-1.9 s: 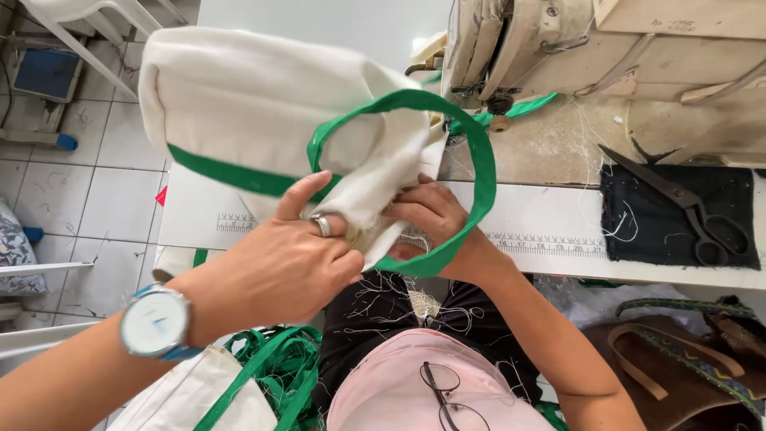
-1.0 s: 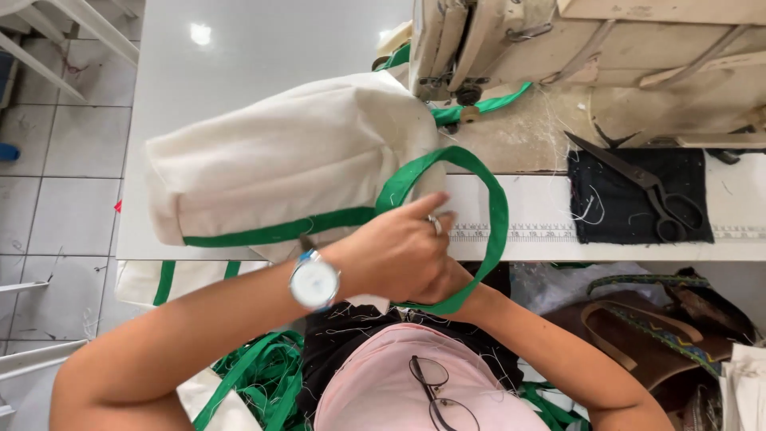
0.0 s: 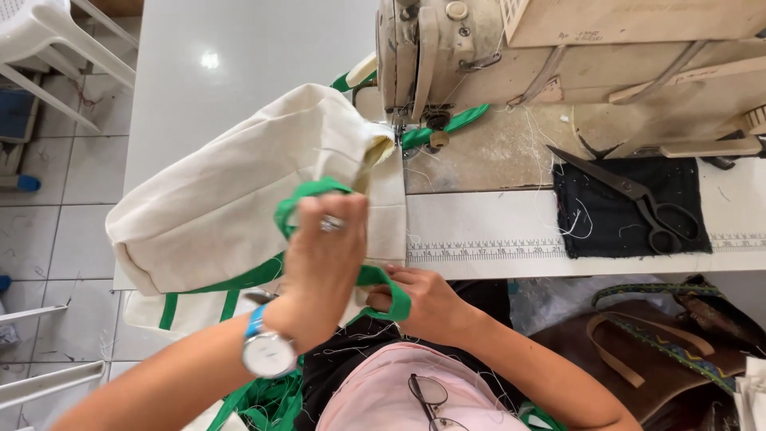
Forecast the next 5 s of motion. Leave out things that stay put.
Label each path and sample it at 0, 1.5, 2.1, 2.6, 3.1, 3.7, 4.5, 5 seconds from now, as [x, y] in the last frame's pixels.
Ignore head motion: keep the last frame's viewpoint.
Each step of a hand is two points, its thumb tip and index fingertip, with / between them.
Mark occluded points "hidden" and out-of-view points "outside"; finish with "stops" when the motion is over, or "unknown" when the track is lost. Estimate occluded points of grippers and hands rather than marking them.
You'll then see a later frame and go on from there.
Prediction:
cream tote bag with green handles: [257, 192] [252, 197] [254, 179] [243, 175] [250, 176] [247, 178] [254, 172] [255, 178]
left hand: [338, 232]/[339, 224] [403, 223]/[412, 198] [397, 202]/[414, 175] [338, 198]/[331, 200] [384, 232]/[411, 212] [392, 219]/[407, 185] [413, 234]/[406, 226] [404, 233]/[410, 200]
right hand: [379, 293]/[373, 303] [385, 301]/[383, 304] [382, 277]/[378, 276] [383, 273]/[378, 272] [377, 274]/[376, 271] [384, 271]/[384, 270] [390, 270]/[392, 271] [394, 266]/[388, 266]

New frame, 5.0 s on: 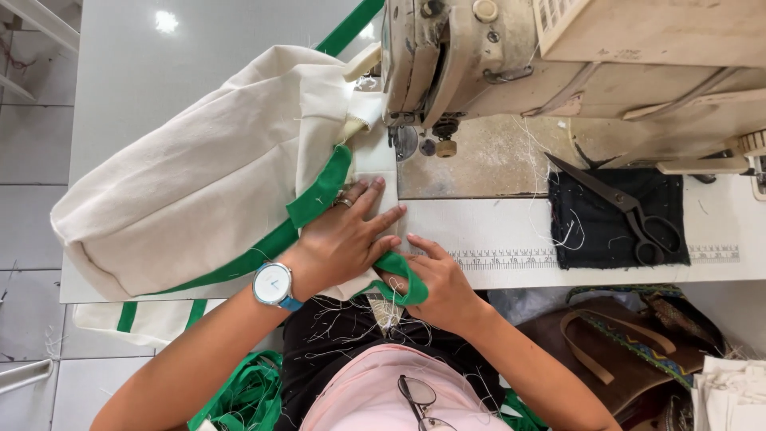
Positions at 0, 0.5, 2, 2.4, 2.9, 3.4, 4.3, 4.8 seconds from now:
cream tote bag with green handles: [233, 180] [227, 145] [267, 214] [278, 225] [258, 208] [266, 209] [272, 210] [274, 222]
left hand: [399, 242]/[405, 206] [389, 191]/[387, 164] [430, 299]/[431, 289] [260, 86]/[201, 35] [339, 206]/[377, 203] [360, 231]/[401, 233] [391, 264]/[398, 270] [400, 266]/[404, 266]
right hand: [389, 279]/[382, 279] [392, 240]/[393, 239] [414, 227]/[408, 231] [397, 236]/[395, 238] [407, 229]/[411, 221] [410, 209]/[413, 185] [406, 273]/[419, 269] [529, 304]/[464, 233]

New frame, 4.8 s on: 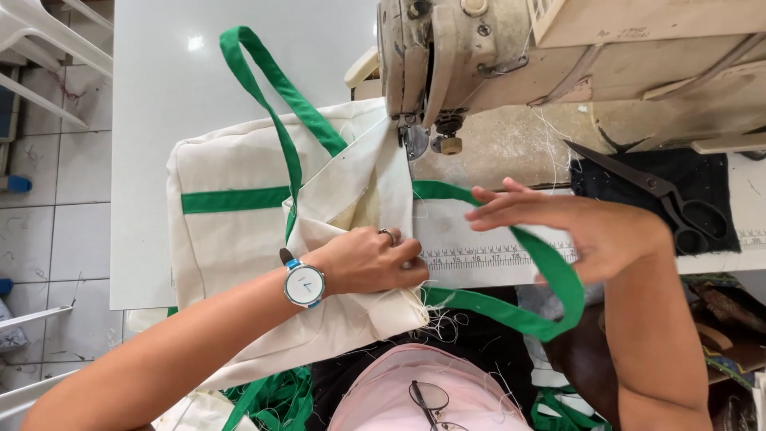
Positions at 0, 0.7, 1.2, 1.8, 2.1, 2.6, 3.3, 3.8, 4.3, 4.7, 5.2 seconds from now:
cream tote bag with green handles: [287, 227] [288, 228] [278, 203] [283, 192] [279, 203] [288, 198] [283, 198] [280, 197] [282, 206] [281, 199] [280, 193]
left hand: [415, 264]/[418, 264] [405, 223]/[421, 206] [396, 207]/[404, 189] [403, 228]/[401, 231] [386, 317]/[402, 311] [376, 309]/[367, 296] [419, 279]/[418, 234] [371, 297]/[327, 306] [359, 289]/[332, 327] [383, 256]/[342, 246] [409, 273]/[408, 231]
right hand: [542, 299]/[472, 229] [413, 250]/[418, 218] [404, 232]/[405, 193] [416, 165]/[414, 144] [412, 212]/[400, 197] [452, 250]/[435, 246] [410, 277]/[411, 273] [421, 256]/[422, 227] [393, 252]/[394, 245] [417, 267]/[412, 266] [415, 272]/[407, 266]

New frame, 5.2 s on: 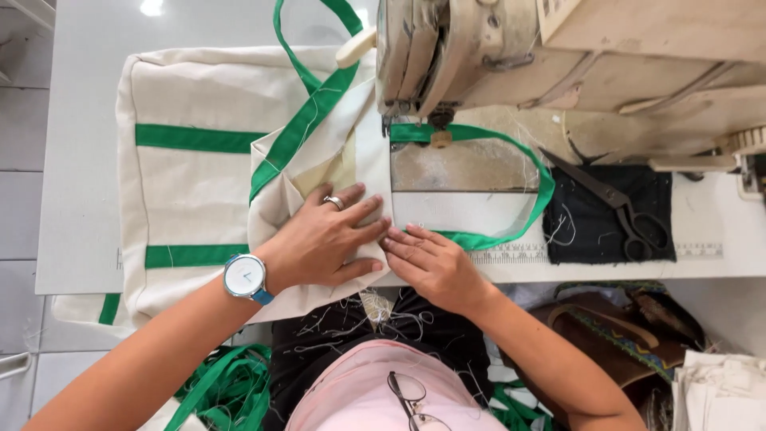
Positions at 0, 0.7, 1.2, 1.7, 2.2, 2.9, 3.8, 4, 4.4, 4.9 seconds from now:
cream tote bag with green handles: [251, 174] [246, 117] [243, 84] [251, 103] [262, 150] [237, 149] [247, 136] stops
large black scissors: [616, 201] [616, 201] [616, 201] [616, 201] [616, 201] [616, 201] [616, 201] [616, 201] [613, 199] [462, 192]
left hand: [384, 266]/[385, 224] [374, 200]/[377, 167] [369, 154]/[369, 123] [365, 235]/[321, 236] [365, 222]/[368, 215] [337, 345]/[299, 335] [406, 206]/[361, 196] [372, 181]/[362, 194] [352, 170]/[349, 187] [358, 167]/[355, 191]
right hand: [392, 264]/[383, 258] [388, 192]/[377, 193] [396, 159]/[387, 154] [388, 164]/[382, 148] [391, 226]/[388, 215] [355, 222]/[348, 215] [445, 241]/[441, 205] [541, 196]/[561, 163] [563, 183]/[565, 173] [384, 203]/[411, 209]

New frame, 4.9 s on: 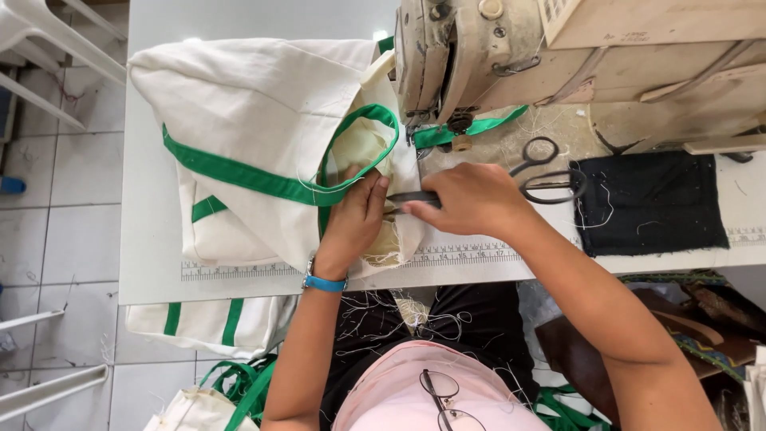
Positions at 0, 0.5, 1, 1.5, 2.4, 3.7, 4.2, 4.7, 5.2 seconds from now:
cream tote bag with green handles: [287, 150] [283, 150] [283, 153] [288, 160] [284, 163] [283, 177] [285, 179] [281, 176] [294, 182]
large black scissors: [485, 189] [513, 185] [493, 181] [636, 218] [666, 211] [661, 205] [511, 262] [513, 267] [659, 204]
left hand: [385, 174]/[384, 196] [383, 175]/[376, 200] [388, 178]/[379, 206] [455, 356]/[428, 359] [401, 285]/[398, 280] [415, 280]/[413, 280] [409, 292]/[405, 294] [413, 300]/[413, 297] [466, 352]/[471, 329]
right hand: [411, 205]/[438, 210] [435, 188]/[462, 183] [413, 176]/[436, 176] [540, 184]/[567, 193] [414, 256]/[419, 229] [616, 184]/[614, 176] [440, 271]/[470, 264] [444, 276]/[469, 275] [599, 187]/[594, 168]

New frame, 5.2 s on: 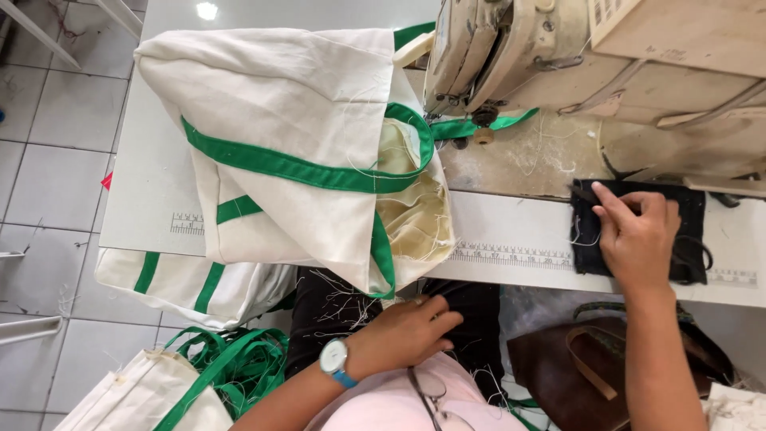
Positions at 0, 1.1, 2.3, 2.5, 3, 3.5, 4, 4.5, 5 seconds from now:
cream tote bag with green handles: [305, 150] [288, 127] [301, 128] [293, 122] [292, 117] [294, 104] [296, 96] [296, 74] [290, 53]
left hand: [449, 344]/[457, 321] [351, 278]/[309, 253] [402, 248]/[389, 248] [350, 246]/[338, 237] [425, 226]/[427, 190] [408, 194]/[415, 150] [411, 180]/[408, 140] [391, 109]/[406, 90] [416, 94]/[361, 95]
right hand: [598, 205]/[597, 186] [402, 207]/[398, 172] [433, 232]/[428, 235] [412, 246]/[410, 253] [407, 248]/[404, 251] [399, 243]/[397, 245] [404, 223]/[402, 227] [412, 181]/[408, 181] [420, 159]/[415, 165]

